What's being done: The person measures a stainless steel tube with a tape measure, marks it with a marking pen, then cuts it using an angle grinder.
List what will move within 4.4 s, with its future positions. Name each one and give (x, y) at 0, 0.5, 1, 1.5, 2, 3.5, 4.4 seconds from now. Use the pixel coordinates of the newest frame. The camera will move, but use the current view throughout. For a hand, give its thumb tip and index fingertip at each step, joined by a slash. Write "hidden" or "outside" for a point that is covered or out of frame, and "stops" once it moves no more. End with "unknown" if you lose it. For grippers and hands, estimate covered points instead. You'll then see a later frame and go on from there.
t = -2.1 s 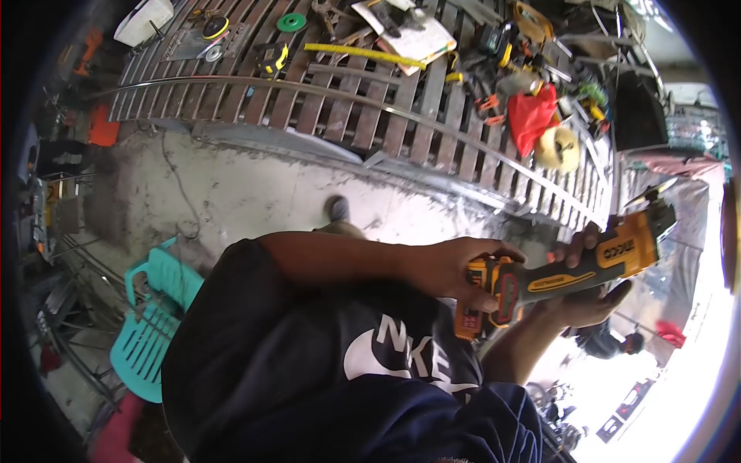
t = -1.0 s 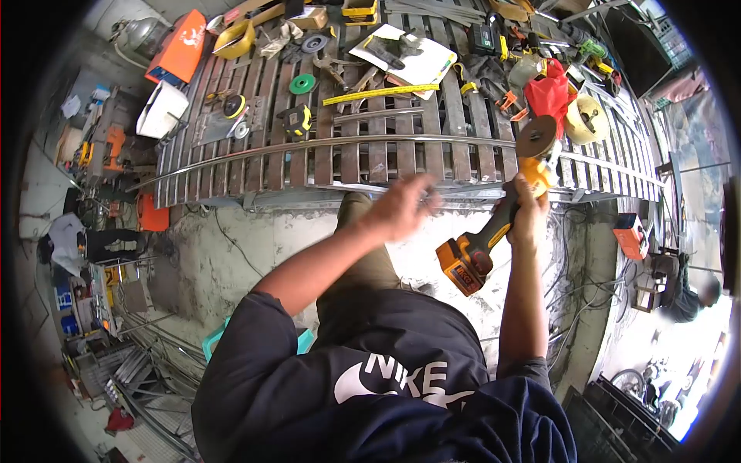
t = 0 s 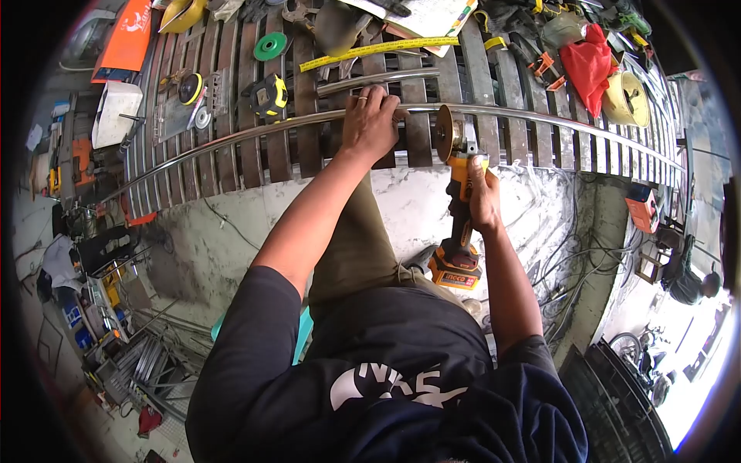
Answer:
left hand: (400, 112)/(397, 103) (407, 111)/(399, 101) (409, 113)/(397, 102) (409, 104)/(399, 100) stops

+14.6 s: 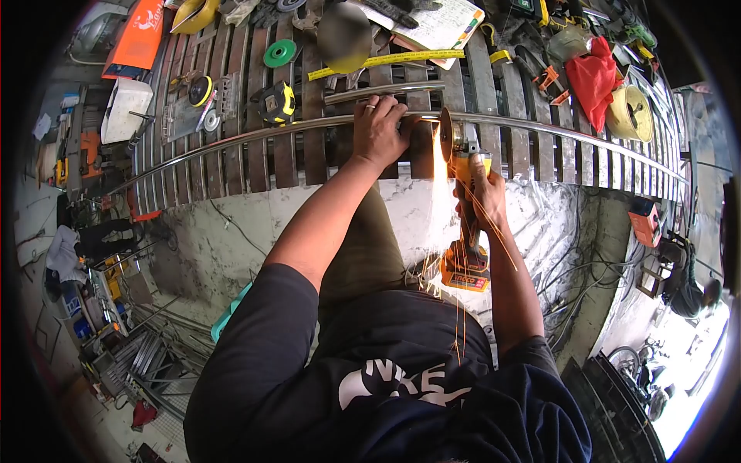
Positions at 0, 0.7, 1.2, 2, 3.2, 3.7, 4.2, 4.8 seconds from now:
yellow and black cordless angle grinder: (468, 200) (467, 199) (467, 198) (469, 217) (466, 210) (466, 210) (473, 226) (467, 226)
long stainless steel tube: (413, 115) (413, 115) (412, 115) (415, 127) (413, 126) (414, 126) (417, 139) (416, 138)
left hand: (414, 117)/(406, 111) (414, 118)/(406, 111) (412, 120)/(406, 111) (416, 131)/(409, 123) (411, 132)/(408, 122) (410, 132)/(408, 122) (419, 145)/(409, 133) (415, 145)/(411, 134)
right hand: (475, 155)/(459, 175) (476, 154)/(460, 165) (472, 152)/(464, 173) (480, 172)/(466, 192) (474, 167)/(461, 189) (473, 162)/(460, 185) (485, 182)/(469, 201) (475, 184)/(464, 203)

